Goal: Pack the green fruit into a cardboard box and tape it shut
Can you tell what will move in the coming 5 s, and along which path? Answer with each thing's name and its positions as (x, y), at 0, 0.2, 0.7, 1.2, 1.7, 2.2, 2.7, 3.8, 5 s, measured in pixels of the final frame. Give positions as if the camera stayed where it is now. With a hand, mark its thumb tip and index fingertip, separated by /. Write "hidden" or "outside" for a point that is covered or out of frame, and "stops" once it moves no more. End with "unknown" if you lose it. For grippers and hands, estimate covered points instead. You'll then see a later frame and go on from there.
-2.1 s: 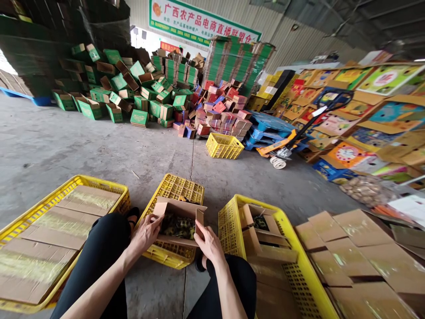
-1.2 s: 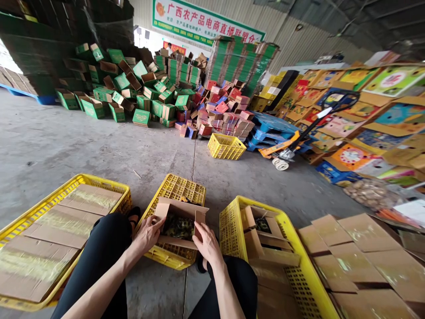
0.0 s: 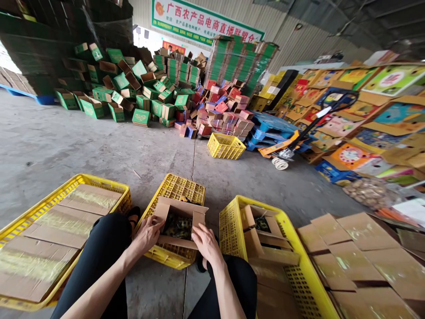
left hand: (156, 228)/(164, 221) (155, 229)/(163, 221) (155, 232)/(164, 224) (155, 230)/(164, 223) (158, 226)/(163, 223) (160, 223)/(161, 222) (161, 216)/(159, 226) (160, 224)/(157, 222) (154, 222)/(153, 222)
right hand: (194, 232)/(192, 227) (194, 232)/(191, 227) (194, 233)/(191, 228) (188, 245)/(189, 231) (195, 248)/(193, 233) (202, 243)/(197, 227) (202, 239)/(199, 226) (204, 236)/(200, 230) (206, 235)/(208, 239)

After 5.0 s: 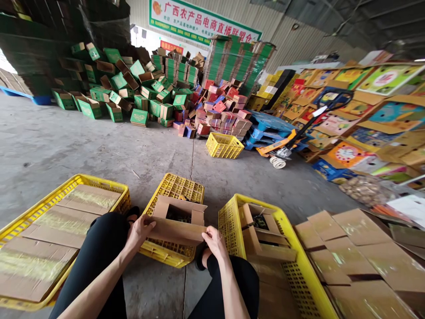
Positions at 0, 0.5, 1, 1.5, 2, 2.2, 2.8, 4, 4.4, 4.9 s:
right hand: (205, 233)/(207, 237) (205, 233)/(205, 234) (204, 232)/(204, 232) (204, 232)/(203, 231) (204, 232)/(203, 231) (204, 232)/(202, 231) (204, 231)/(202, 230) (203, 231)/(201, 228) (203, 231)/(203, 226) (203, 231)/(204, 220)

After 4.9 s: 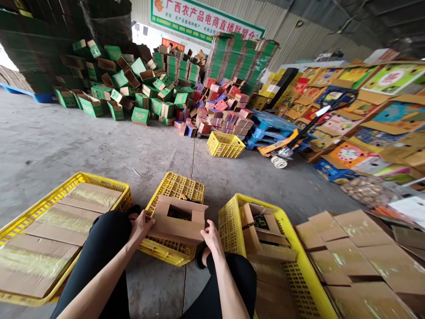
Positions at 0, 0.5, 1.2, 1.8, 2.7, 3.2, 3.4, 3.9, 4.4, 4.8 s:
left hand: (154, 219)/(152, 216) (153, 219)/(152, 215) (156, 216)/(160, 196) (160, 211)/(161, 198) (158, 209)/(159, 204) (159, 205)/(156, 205) (158, 206)/(156, 205) (157, 208)/(156, 206) stops
right hand: (204, 230)/(205, 219) (204, 232)/(207, 207) (205, 230)/(206, 208) (204, 228)/(207, 209) (209, 223)/(204, 214) (207, 224)/(202, 216) (206, 222)/(202, 217) stops

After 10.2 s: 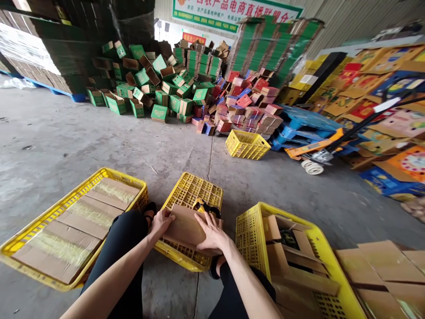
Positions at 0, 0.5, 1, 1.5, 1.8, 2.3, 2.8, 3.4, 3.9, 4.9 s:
left hand: (172, 216)/(170, 214) (181, 246)/(191, 211) (184, 246)/(190, 211) (176, 214)/(173, 205) (176, 215)/(174, 205) (176, 218)/(173, 209) (176, 219)/(173, 210) (175, 217)/(170, 213) (175, 217)/(172, 217) (176, 216)/(173, 212)
right hand: (199, 250)/(195, 214) (197, 250)/(195, 214) (193, 248)/(195, 214) (196, 250)/(196, 215) (196, 250)/(195, 214) (193, 253)/(193, 216) (218, 233)/(220, 239) (215, 237)/(218, 238) (216, 229)/(219, 222) (202, 210)/(205, 210)

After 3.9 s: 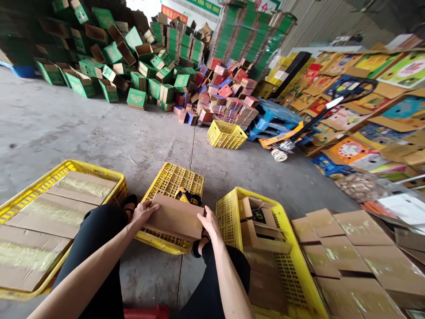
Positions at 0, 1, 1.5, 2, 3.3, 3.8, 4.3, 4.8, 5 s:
yellow and black tape dispenser: (189, 198) (184, 193) (177, 192) (168, 200) (162, 197) stops
left hand: (159, 205)/(155, 205) (160, 204)/(157, 201) (159, 204)/(156, 200) (155, 200)/(154, 194) (155, 196)/(157, 196) (155, 196)/(158, 194) (156, 196)/(158, 196) stops
right hand: (199, 213)/(202, 206) (186, 197)/(189, 196) (181, 185)/(181, 196) (172, 198)/(176, 204) (166, 196)/(171, 203) stops

